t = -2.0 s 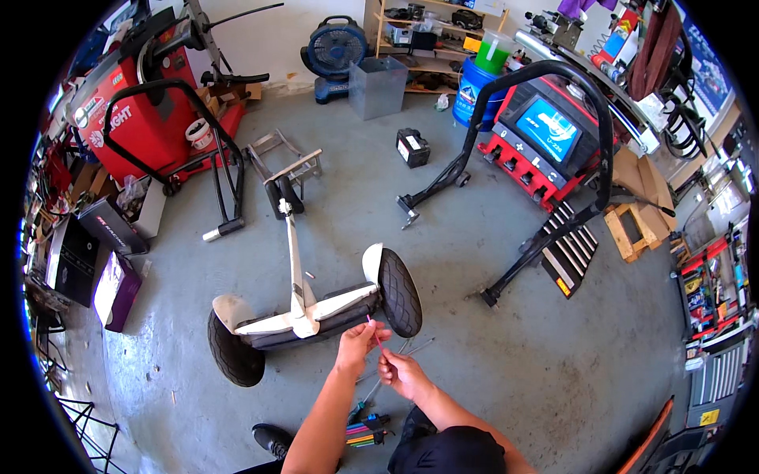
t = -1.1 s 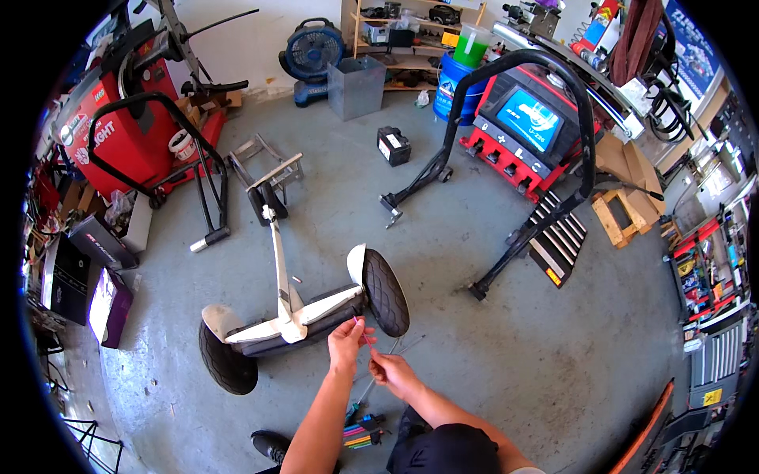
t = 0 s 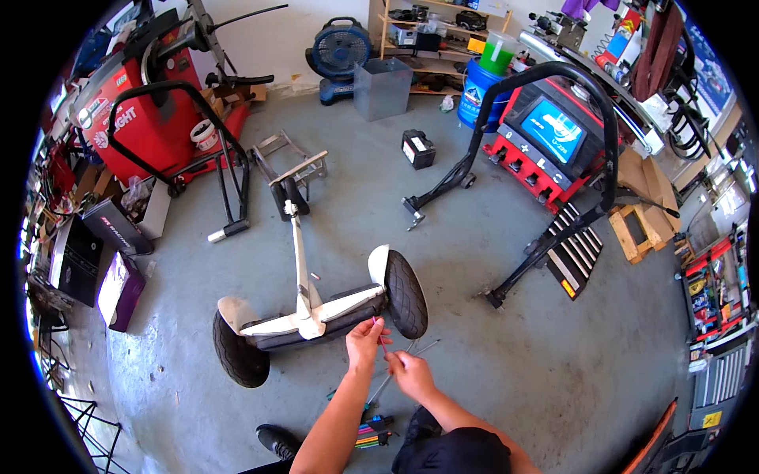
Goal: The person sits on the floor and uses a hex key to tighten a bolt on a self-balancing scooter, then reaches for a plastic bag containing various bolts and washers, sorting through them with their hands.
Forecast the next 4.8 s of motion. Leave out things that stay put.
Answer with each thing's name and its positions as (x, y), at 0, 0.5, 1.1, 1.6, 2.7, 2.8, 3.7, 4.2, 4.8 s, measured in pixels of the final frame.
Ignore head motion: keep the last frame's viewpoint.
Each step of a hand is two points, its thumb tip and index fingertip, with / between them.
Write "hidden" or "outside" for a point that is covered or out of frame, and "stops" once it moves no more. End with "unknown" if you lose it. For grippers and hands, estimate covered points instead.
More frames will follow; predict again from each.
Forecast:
pink hex key: (383, 344) (398, 342) (390, 344) (387, 344) (388, 346) (387, 346) (397, 324) (394, 318) (383, 319)
left hand: (383, 320)/(385, 319) (389, 318)/(391, 319) (387, 318)/(389, 319) (385, 318)/(387, 318) (385, 318)/(388, 320) (385, 318)/(389, 321) (384, 337)/(366, 313) (385, 328)/(346, 285) (382, 324)/(346, 288)
right hand: (389, 357)/(392, 360) (400, 352)/(397, 361) (394, 358)/(401, 359) (391, 359)/(405, 361) (387, 355)/(385, 367) (387, 355)/(385, 366) (404, 315)/(405, 313) (405, 312)/(406, 308) (387, 319)/(389, 314)

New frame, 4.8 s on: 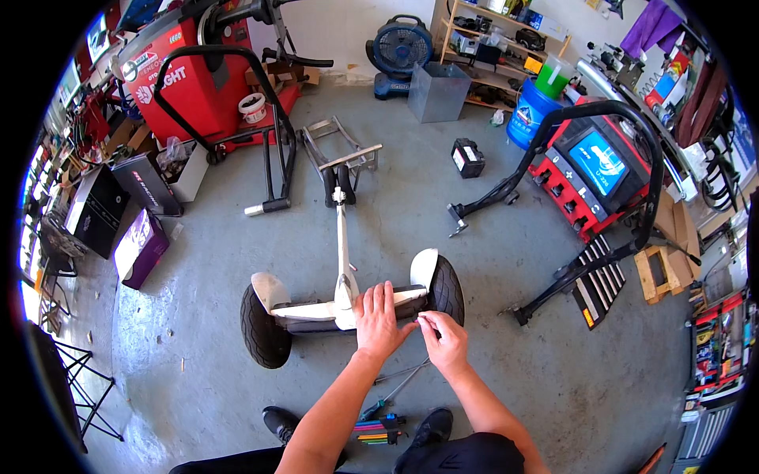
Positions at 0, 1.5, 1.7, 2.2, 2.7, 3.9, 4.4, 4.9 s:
pink hex key: (421, 319) (423, 318) (433, 344) hidden hidden hidden hidden hidden
black Racing box lid: (147, 186) (147, 186) (147, 186) (147, 186) (147, 186) (147, 186) (144, 212) (108, 231)
left hand: (415, 324)/(387, 283) (415, 324)/(388, 284) (402, 336)/(389, 296) (396, 419)/(388, 411) (294, 398)/(284, 398) (73, 335)/(81, 346) (86, 302)/(89, 313) (82, 299)/(87, 312)
right hand: (425, 320)/(428, 315) (434, 310)/(432, 309) (441, 322)/(437, 327) (431, 385)/(431, 379) (470, 390)/(475, 390) (126, 175)/(133, 167) (130, 200)/(135, 189) (99, 199)/(100, 193)

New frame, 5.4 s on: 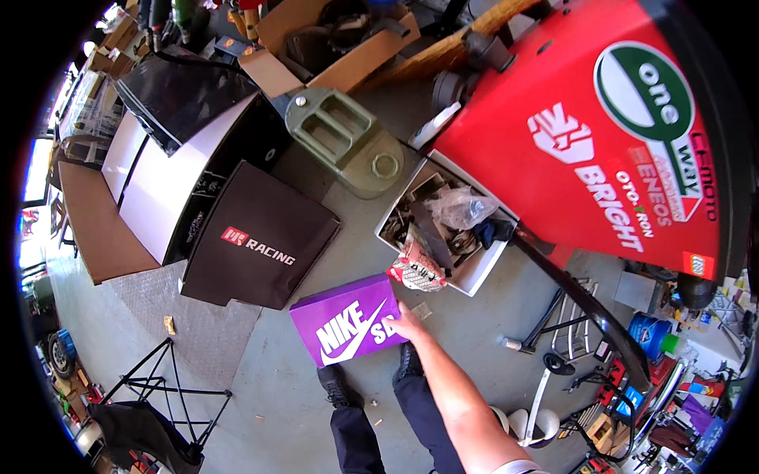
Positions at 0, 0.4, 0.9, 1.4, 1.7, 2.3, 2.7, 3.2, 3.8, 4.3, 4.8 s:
purple Nike SB shoebox: (349, 320) (314, 332) stops
white cardboard box of parts: (447, 225) (440, 225) (424, 282) (430, 368) (441, 394) (432, 405) (426, 420) (415, 442) outside stops
clear plastic bag: (463, 209) (463, 209) (463, 209) (463, 209) (463, 209) (463, 209) (463, 209) (463, 209) (423, 455) outside outside
right hand: (381, 319)/(394, 300) (430, 293)/(442, 283) (434, 343)/(435, 345) (428, 417)/(425, 412) (437, 442)/(430, 428) (433, 442)/(431, 429) (418, 452)/(416, 441) (423, 470)/(416, 465) (440, 456)/(437, 452) outside outside

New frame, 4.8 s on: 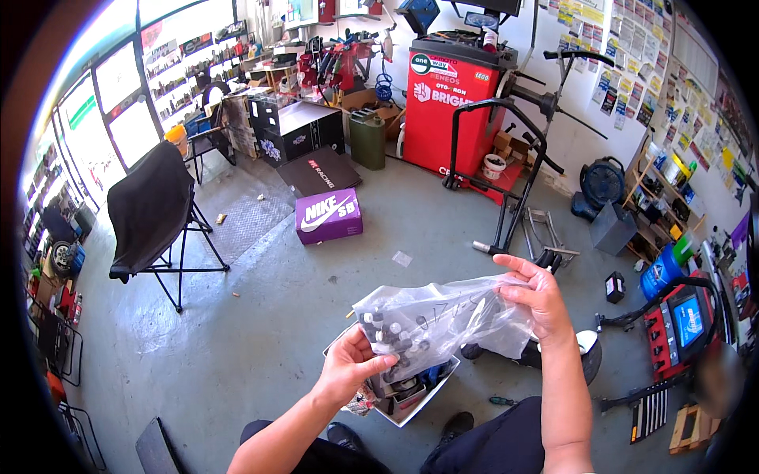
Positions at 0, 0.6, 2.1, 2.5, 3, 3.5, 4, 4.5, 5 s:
white cardboard box of parts: (401, 385) (401, 385) (401, 385) (390, 360) (377, 304) stops
clear plastic bag: (441, 321) (427, 307) (435, 338) (475, 332) (462, 348) (439, 360) (436, 346) (438, 359) (426, 382)
bunch of black and silver fasteners: (391, 340) (372, 330) (397, 335) (455, 319) (439, 321) (416, 341) (432, 329) (438, 349) (424, 380)
left hand: (392, 359)/(388, 324) (374, 353)/(369, 325) (384, 362)/(386, 337) (407, 416)/(403, 412) (385, 346)/(382, 345) (401, 346)/(406, 326) (423, 336)/(423, 316) (448, 374)/(445, 345) (411, 367)/(418, 362)
right hand: (506, 288)/(500, 256) (518, 273)/(518, 270) (454, 377)/(440, 328) (475, 356)/(469, 301) (467, 358)/(449, 323) (448, 366)/(434, 353) (449, 341)/(441, 312) (456, 341)/(434, 335) (433, 368)/(419, 364)

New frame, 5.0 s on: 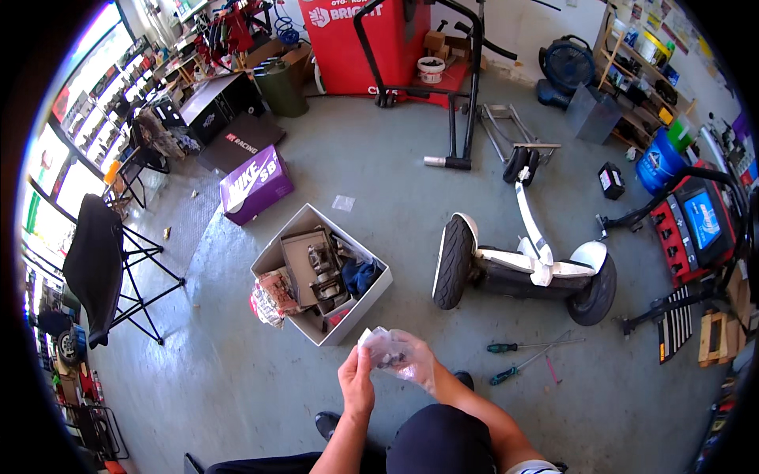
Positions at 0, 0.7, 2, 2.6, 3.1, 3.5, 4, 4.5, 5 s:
clear plastic bag: (397, 353) (368, 362) (345, 379) (340, 378) (284, 400) stops
bunch of black and silver fasteners: (393, 353) (391, 369) (399, 352) stops
left hand: (360, 349)/(372, 338) (322, 353)/(333, 346) (405, 360)/(399, 349) (384, 379)/(378, 362) (325, 390)/(320, 385) (356, 369)/(355, 365) (411, 458)/(409, 460) (410, 469)/(409, 468) (381, 377)/(376, 379)
right hand: (398, 336)/(381, 335) (395, 350)/(380, 355) (400, 349)/(399, 346) (415, 354)/(407, 345) (435, 329)/(432, 311) (448, 344)/(447, 338) (462, 358)/(465, 354) (503, 369)/(506, 365) (460, 356)/(461, 352)

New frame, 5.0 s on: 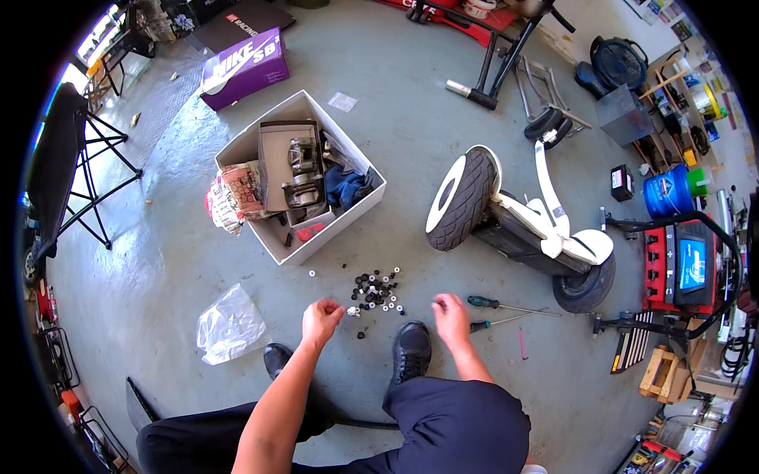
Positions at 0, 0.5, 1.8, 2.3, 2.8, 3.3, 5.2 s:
handful of silver washers: hidden hidden (345, 302) (338, 316) (345, 320) (343, 325) (350, 331)
left hand: (345, 311)/(338, 312) (323, 301)/(323, 300) (345, 306)/(340, 297) (330, 307)/(340, 307) (329, 305)/(347, 306) (325, 308)/(346, 307) (340, 315)/(351, 318)
right hand: (436, 306)/(439, 301) (405, 274)/(404, 266) (385, 281)/(380, 276) (382, 280)/(383, 278) (369, 294)/(368, 288) (371, 293)/(373, 288) (380, 300)/(382, 296)

